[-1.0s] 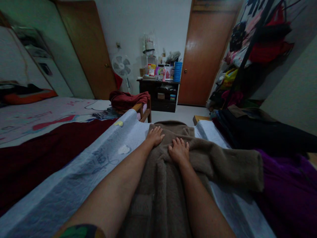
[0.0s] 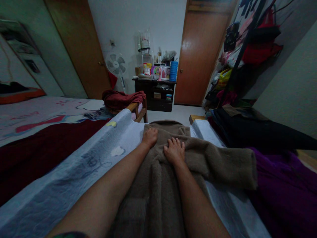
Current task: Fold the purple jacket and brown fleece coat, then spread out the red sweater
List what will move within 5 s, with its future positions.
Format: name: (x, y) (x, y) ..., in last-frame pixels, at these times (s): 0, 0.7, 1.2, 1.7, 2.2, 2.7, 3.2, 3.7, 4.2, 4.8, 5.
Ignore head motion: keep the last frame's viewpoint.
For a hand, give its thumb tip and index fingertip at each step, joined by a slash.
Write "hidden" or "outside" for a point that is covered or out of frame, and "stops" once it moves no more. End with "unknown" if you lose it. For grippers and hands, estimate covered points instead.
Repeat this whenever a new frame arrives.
brown fleece coat: (160, 180) (160, 180) (161, 179) (161, 179) (160, 180) (160, 181) (160, 180) (160, 181) (162, 183) (163, 196) (169, 196)
left hand: (156, 133)/(157, 134) (156, 133)/(153, 128) (156, 132)/(153, 125) (164, 140)/(162, 134) (164, 136)/(164, 131) (166, 140)/(166, 135) (156, 136)/(155, 130) (159, 138)/(154, 131) (161, 147)/(159, 140) (162, 154)/(161, 146) (162, 155)/(161, 146)
right hand: (166, 146)/(169, 140) (166, 146)/(168, 140) (166, 146)/(169, 140) (166, 146)/(168, 140) (167, 147)/(169, 140) (167, 148)/(168, 141) (167, 148)/(169, 140) (167, 148)/(169, 140) (169, 146)/(169, 141) (171, 148)/(171, 146) (185, 151)/(188, 148)

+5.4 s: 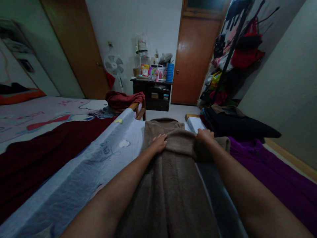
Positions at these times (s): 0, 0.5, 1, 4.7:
brown fleece coat: (169, 177) (169, 179) (172, 181) (160, 175)
left hand: (166, 143)/(167, 137) (170, 144)/(170, 139) (167, 140)/(168, 137) (160, 123)/(158, 123)
right hand: (195, 135)/(199, 133) (202, 138)/(205, 134) (187, 149)/(187, 147) (160, 151)/(161, 142)

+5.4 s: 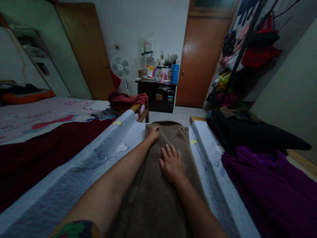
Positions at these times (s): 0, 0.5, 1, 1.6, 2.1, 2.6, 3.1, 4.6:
brown fleece coat: (158, 185) (159, 185) (159, 184) (171, 169) (172, 169) (158, 187) (159, 184) (165, 197)
left hand: (158, 133)/(160, 128) (160, 128)/(155, 131) (158, 128)/(156, 128) (154, 133)/(157, 128) (155, 135)/(158, 130) (159, 138)/(161, 133) (165, 138)/(160, 131) (160, 208)/(159, 181)

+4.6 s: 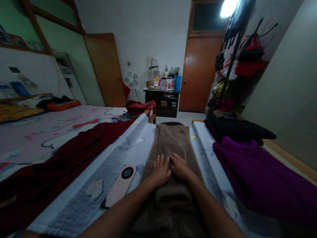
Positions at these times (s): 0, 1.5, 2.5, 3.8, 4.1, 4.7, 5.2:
left hand: (170, 171)/(168, 158) (159, 199)/(165, 193) (175, 198)/(181, 198) (171, 171)/(168, 164) (167, 157)/(164, 149) (167, 159)/(164, 150) (167, 160)/(165, 151)
right hand: (172, 166)/(170, 157) (185, 202)/(175, 193) (174, 167)/(174, 158) (163, 149)/(164, 142) (162, 144)/(160, 143) (159, 137)/(160, 133) (159, 133)/(162, 129)

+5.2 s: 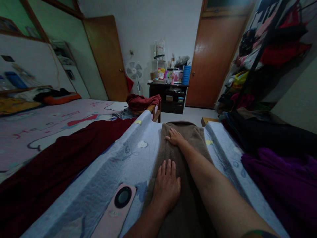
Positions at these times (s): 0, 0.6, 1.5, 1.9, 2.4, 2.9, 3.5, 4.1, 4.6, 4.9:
brown fleece coat: (184, 180) (188, 188) (184, 197) (186, 198) (186, 195) (185, 193) (186, 194) (182, 194) (182, 193) (178, 193)
left hand: (178, 178)/(174, 163) (178, 178)/(175, 163) (172, 174)/(169, 161) (183, 167)/(181, 156) (180, 163)/(178, 154) (178, 158)/(175, 149) (181, 161)/(175, 150) (176, 161)/(176, 150) (177, 161)/(177, 150) (177, 154)/(178, 146)
right hand: (166, 137)/(169, 131) (178, 155)/(179, 146) (196, 178)/(194, 166) (197, 178)/(195, 167) (196, 167)/(194, 158) unknown

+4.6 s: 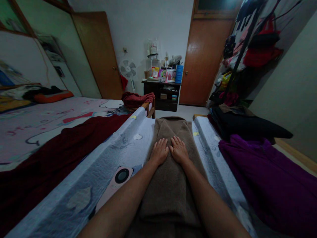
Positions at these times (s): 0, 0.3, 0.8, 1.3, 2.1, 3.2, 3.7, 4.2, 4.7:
brown fleece coat: (170, 172) (168, 172) (168, 169) (169, 166) (167, 166) (166, 164) (167, 165) (167, 166) (172, 171)
left hand: (167, 148)/(167, 140) (168, 143)/(168, 137) (172, 135)/(169, 129) (172, 130)/(166, 125) (169, 127)/(165, 123) (169, 133)/(169, 129) (170, 131)/(168, 127) (169, 136)/(169, 132) (171, 158)/(170, 147)

